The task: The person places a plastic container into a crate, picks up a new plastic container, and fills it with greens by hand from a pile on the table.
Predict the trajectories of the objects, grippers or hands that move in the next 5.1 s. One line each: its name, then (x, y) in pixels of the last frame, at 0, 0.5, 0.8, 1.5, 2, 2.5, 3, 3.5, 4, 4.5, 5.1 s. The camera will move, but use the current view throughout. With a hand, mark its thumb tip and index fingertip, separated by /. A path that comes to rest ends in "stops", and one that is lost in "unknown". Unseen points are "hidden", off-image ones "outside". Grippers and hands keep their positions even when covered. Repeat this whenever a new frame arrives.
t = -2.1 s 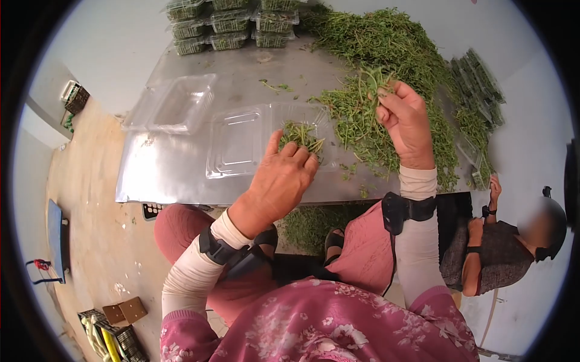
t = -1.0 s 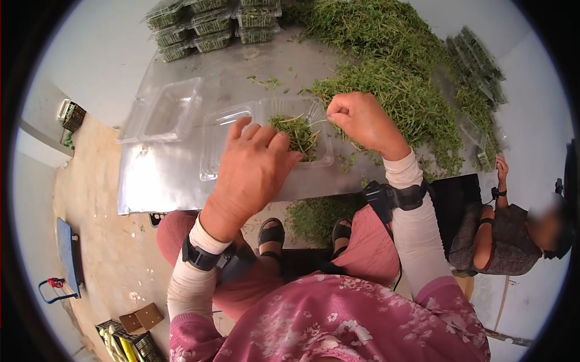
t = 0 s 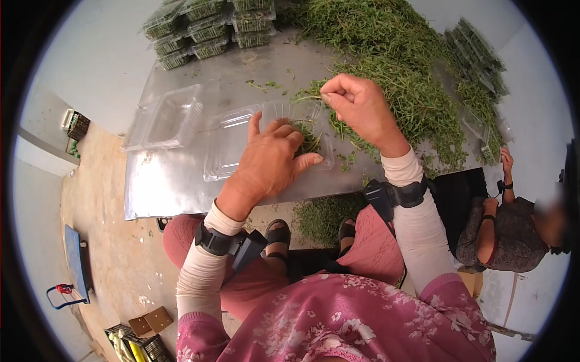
long green stem: (310, 98) (296, 122) (295, 124) hidden hidden hidden hidden hidden hidden hidden hidden
left hand: (312, 156)/(299, 136) (290, 132)/(285, 131) (291, 134)/(285, 136) (297, 176)/(293, 162) (289, 169)/(292, 169) (287, 178)/(290, 173) (293, 187)/(292, 156) (306, 193)/(309, 166) (307, 189)/(309, 164) (299, 178)/(299, 169) (288, 176)/(287, 175)
right hand: (326, 96)/(326, 95) (308, 120)/(306, 118) (308, 111)/(307, 109) (321, 140)/(319, 131) (322, 127)/(328, 127) (334, 112)/(337, 108) (327, 114)/(326, 110) (303, 129)/(297, 128) (300, 127)/(299, 128) (354, 102)/(357, 100) (377, 110)/(385, 107)

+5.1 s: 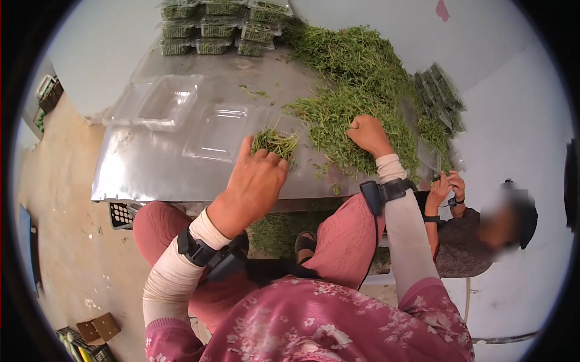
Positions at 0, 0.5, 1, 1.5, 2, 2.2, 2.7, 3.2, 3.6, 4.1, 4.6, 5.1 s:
clear plastic clamshell container: (250, 136) (245, 133) (234, 136) (234, 136) (234, 136) (234, 136) (234, 136) (234, 136) (234, 136) (241, 134) stops
small bunch of greens: (350, 129) (355, 122) (325, 107) (283, 130) (286, 111) (280, 113) (272, 120) (285, 113) (270, 132) (270, 141) (267, 141) hidden
left hand: (275, 174)/(274, 174) (272, 176)/(275, 169) (271, 155)/(270, 145) (270, 143)/(269, 131) (265, 127)/(261, 133) (266, 126)/(262, 137) (264, 129)/(263, 130) (239, 110)/(239, 111) (286, 174)/(270, 159) (280, 189)/(275, 169) (276, 184)/(274, 168) (285, 177)/(285, 161)
right hand: (350, 132)/(357, 130) (355, 120)/(359, 125) (333, 114)/(338, 112) (299, 129)/(294, 121) (305, 109)/(301, 101) (288, 110)/(282, 103) (273, 115)/(273, 115) (292, 113)/(294, 109) (286, 127)/(275, 118) (283, 133)/(271, 127) (279, 140)/(268, 133) (331, 124)/(327, 119)

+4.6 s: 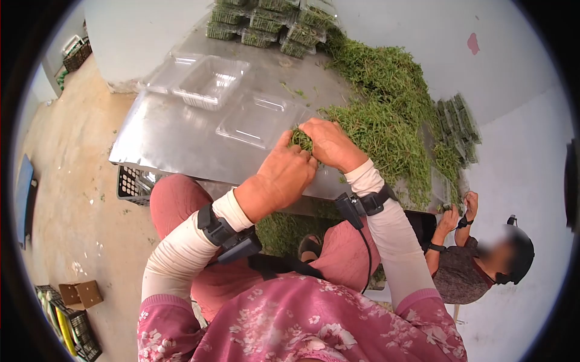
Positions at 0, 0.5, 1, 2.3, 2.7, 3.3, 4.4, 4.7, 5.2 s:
left hand: (304, 180)/(305, 165) (318, 173)/(321, 159) unknown
right hand: (312, 140)/(302, 131) (365, 133)/(362, 128) (381, 153)/(378, 148) unknown

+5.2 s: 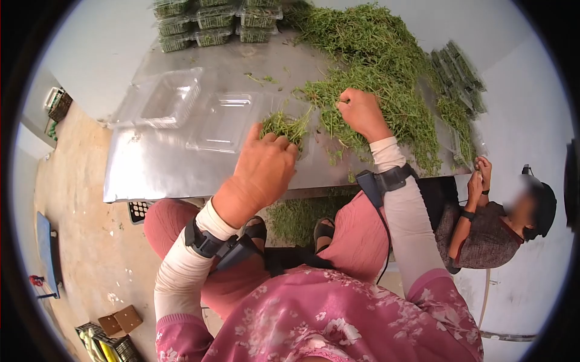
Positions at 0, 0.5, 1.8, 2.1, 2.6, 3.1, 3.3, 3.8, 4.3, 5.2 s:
small bunch of greens: (341, 102) (339, 104) (341, 103) (338, 98) (294, 107) (287, 115) (288, 117) (279, 117) hidden hidden
left hand: (289, 169)/(285, 158) (288, 168)/(284, 158) (283, 170)/(283, 157) (284, 172)/(288, 157) (283, 171)/(288, 156) (313, 171)/(298, 131) (313, 176)/(291, 141) (301, 175)/(297, 141) (294, 171)/(294, 144) (294, 171)/(293, 145)
right hand: (339, 105)/(344, 102) (341, 108)/(338, 97) (344, 110)/(340, 96) (346, 100)/(341, 88) (308, 98)/(306, 86) (312, 102)/(313, 99) (311, 106)/(311, 103) (296, 123)/(299, 125) (316, 94)/(318, 78) (343, 104)/(345, 100)

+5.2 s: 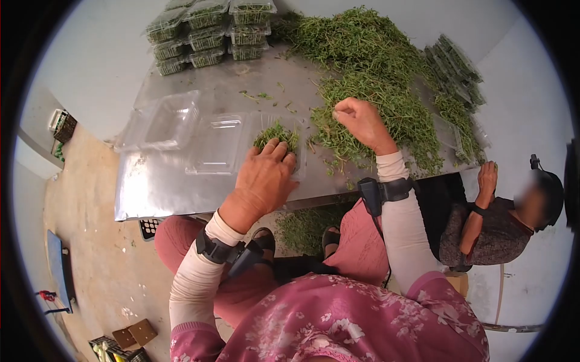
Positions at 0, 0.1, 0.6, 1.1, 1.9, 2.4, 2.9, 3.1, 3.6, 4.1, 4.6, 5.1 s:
small bunch of greens: hidden hidden hidden (328, 116) (327, 127) (332, 117) (296, 111) (268, 142) (273, 138) (273, 139) (269, 138) hidden
left hand: (292, 183)/(289, 158) (291, 183)/(289, 159) (291, 185)/(288, 160) (293, 186)/(291, 152) (285, 193)/(282, 159) (227, 147)/(225, 140) (226, 145)/(228, 137) (229, 146)/(229, 137) (281, 173)/(272, 159) (292, 189)/(273, 174) (291, 190)/(280, 158) (286, 191)/(277, 177)
right hand: (335, 114)/(337, 110) (339, 110)/(341, 108) (324, 131)/(333, 125) (333, 112)/(340, 116) (328, 134)/(332, 123) (335, 114)/(339, 112) (300, 113)/(298, 112) (283, 130)/(284, 125) (310, 129)/(300, 123) (310, 143)/(290, 137) (337, 107)/(329, 102) (330, 122)/(337, 123)

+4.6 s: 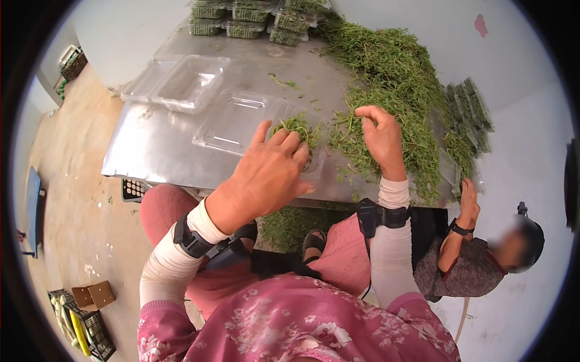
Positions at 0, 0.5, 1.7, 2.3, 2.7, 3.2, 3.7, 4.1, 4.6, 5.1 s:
left hand: (304, 187)/(301, 153) (297, 187)/(291, 170) (293, 181)/(289, 168) (294, 180)/(290, 168) unknown
right hand: (366, 118)/(360, 112) (350, 130)/(356, 133) (352, 124)/(353, 123) (348, 126)/(347, 121) (353, 120)/(353, 119) (351, 133)/(349, 129) (353, 124)/(356, 124) (353, 141)/(354, 139) (353, 130)/(354, 128) (349, 121)/(350, 126)

